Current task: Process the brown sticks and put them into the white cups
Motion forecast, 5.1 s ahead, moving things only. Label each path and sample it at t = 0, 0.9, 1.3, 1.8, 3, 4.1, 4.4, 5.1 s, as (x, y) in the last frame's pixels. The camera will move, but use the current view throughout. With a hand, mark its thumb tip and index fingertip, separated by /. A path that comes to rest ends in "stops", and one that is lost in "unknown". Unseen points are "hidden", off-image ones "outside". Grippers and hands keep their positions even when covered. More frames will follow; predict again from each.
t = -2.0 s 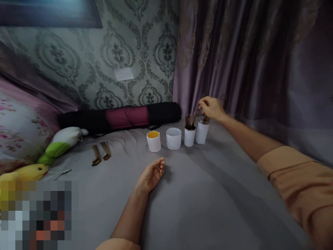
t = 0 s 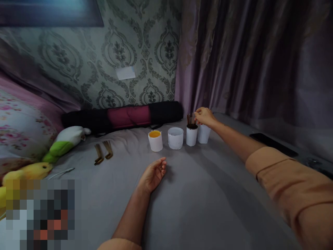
left hand: (162, 161)/(165, 158) (163, 161)/(165, 158) (163, 161)/(165, 159) (163, 161)/(165, 159) (162, 161)/(165, 159) (162, 161)/(164, 160) (161, 160)/(163, 159) (152, 154)/(152, 154)
right hand: (194, 113)/(194, 114) (192, 114)/(191, 117) (194, 111)/(194, 114) (192, 114)/(192, 115) (193, 107)/(193, 114) (180, 137)/(182, 146) (173, 147)/(175, 155) (171, 151)/(173, 159)

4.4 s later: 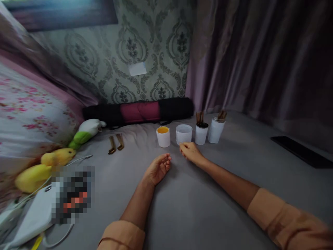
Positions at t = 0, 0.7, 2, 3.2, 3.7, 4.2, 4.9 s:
left hand: (168, 156)/(169, 155) (159, 150)/(159, 149) (118, 146)/(119, 145) (123, 146)/(122, 145) unknown

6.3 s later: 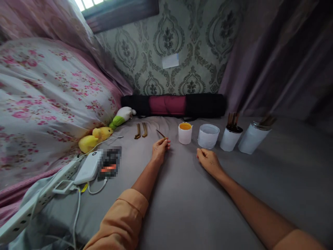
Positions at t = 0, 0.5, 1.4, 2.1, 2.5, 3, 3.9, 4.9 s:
brown stick (thin golden utensil): (162, 135) (167, 135) (183, 130) (200, 141) (203, 143) (202, 146) (205, 145) (206, 147)
left hand: (168, 140)/(168, 139) (176, 145)/(177, 143) (183, 153)/(187, 150) (187, 160)/(193, 155) (187, 160)/(191, 155) (186, 159)/(191, 157) (192, 163)/(193, 157) (196, 166)/(200, 164)
right hand: (198, 149)/(198, 159) (198, 149)/(198, 158) (197, 153)/(194, 155) (200, 150)/(195, 148) (200, 152)/(195, 147) (199, 150)/(195, 149) (201, 148)/(198, 148) (202, 149)/(200, 150)

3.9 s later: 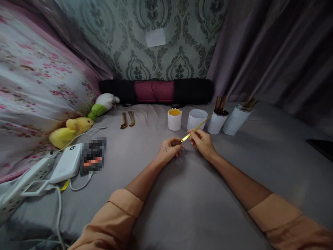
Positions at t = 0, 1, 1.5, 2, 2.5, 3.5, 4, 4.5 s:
brown stick (thin golden utensil): (195, 129) (196, 130) (194, 133) (195, 134) (198, 133) (216, 127) (247, 105) (239, 96)
left hand: (183, 147)/(183, 142) (186, 150)/(190, 147) (186, 150)/(188, 147) (186, 150)/(188, 146) (185, 150)/(187, 146) (180, 143)/(182, 143) stops
right hand: (191, 132)/(188, 133) (192, 133)/(190, 134) (202, 122)/(198, 122) (210, 112)/(206, 115) (215, 115)/(212, 119) (239, 110)/(235, 115) (286, 84)/(278, 88) (276, 71)/(266, 76)

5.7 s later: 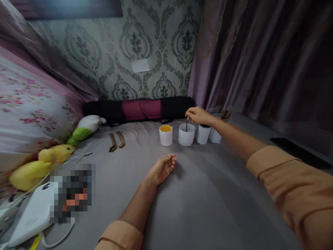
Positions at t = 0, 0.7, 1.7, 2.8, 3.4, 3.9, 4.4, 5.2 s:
left hand: (172, 156)/(175, 156) (172, 156)/(174, 155) (173, 156)/(175, 155) (172, 156)/(174, 155) (172, 156)/(174, 155) (172, 156)/(174, 155) (171, 156)/(173, 155) (166, 152)/(166, 150)
right hand: (187, 114)/(185, 117) (184, 115)/(184, 117) (186, 117)/(184, 115) (189, 113)/(186, 111) (193, 110)/(192, 116) (189, 126)/(190, 134) (178, 142)/(180, 150) (176, 147)/(179, 154)

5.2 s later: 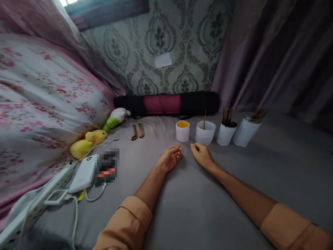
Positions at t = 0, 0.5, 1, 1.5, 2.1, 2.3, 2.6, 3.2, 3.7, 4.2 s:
left hand: (180, 148)/(180, 146) (170, 141)/(170, 140) (157, 136)/(157, 137) (143, 135)/(144, 134) stops

